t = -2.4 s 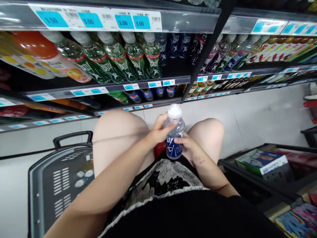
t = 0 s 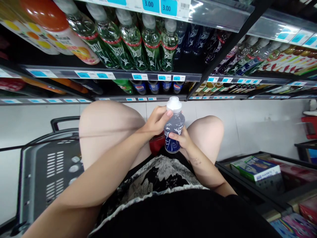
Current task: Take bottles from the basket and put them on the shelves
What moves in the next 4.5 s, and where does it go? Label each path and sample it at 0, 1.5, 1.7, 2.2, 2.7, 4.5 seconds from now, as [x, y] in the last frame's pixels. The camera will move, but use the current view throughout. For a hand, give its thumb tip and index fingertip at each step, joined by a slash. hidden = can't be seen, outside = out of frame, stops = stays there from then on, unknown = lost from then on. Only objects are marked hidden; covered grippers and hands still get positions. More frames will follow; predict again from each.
clear drink bottle with blue label and white cap: [174, 126] [173, 126] [174, 126] [174, 127] [173, 126] [193, 76]
left hand: [171, 112]/[181, 116] [172, 111]/[173, 121] [172, 112]/[173, 121] unknown
right hand: [168, 133]/[163, 126] [168, 134]/[164, 127] [167, 135]/[164, 128] [168, 134]/[164, 127] [167, 132]/[163, 127] [184, 83]/[194, 84]

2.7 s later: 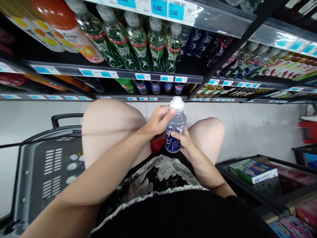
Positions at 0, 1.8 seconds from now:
clear drink bottle with blue label and white cap: [175, 126] [196, 78]
left hand: [179, 111]/[177, 116] [192, 111]/[188, 98]
right hand: [169, 132]/[165, 127] [186, 85]/[196, 86]

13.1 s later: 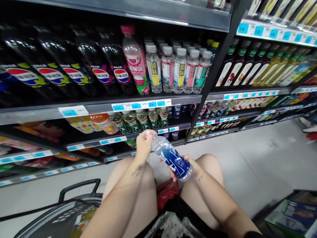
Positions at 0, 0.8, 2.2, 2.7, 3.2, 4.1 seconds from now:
clear drink bottle with blue label and white cap: [171, 157] [168, 154] [180, 146] [180, 146] [176, 149] [168, 150]
left hand: [153, 134]/[155, 136] [173, 153]/[169, 141] unknown
right hand: [187, 156]/[160, 165] [171, 166]/[159, 163] [178, 154]/[173, 150] [177, 157]/[172, 153] [174, 158]/[169, 155] [166, 160]/[163, 154]

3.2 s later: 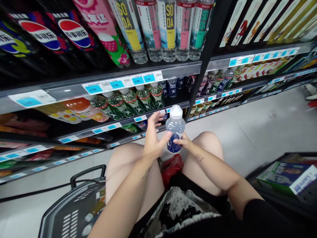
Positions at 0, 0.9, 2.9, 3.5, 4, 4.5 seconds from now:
clear drink bottle with blue label and white cap: [175, 130] [166, 133] [184, 89] [180, 90] hidden hidden
left hand: [172, 132]/[161, 113] [173, 134]/[163, 120] [185, 144]/[184, 137] [186, 141]/[186, 135] unknown
right hand: [173, 141]/[168, 137] [165, 143]/[162, 137] [181, 86]/[190, 81] [177, 91]/[186, 82] [171, 140]/[174, 135] [181, 140]/[183, 135]

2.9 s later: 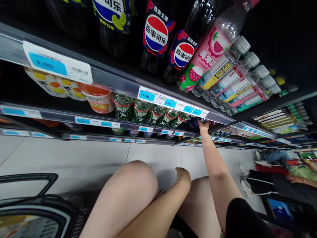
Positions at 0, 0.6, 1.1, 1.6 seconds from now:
right hand: [197, 119]/[205, 118] [193, 121]/[202, 118] [171, 171]/[172, 163] [178, 173]/[179, 165]

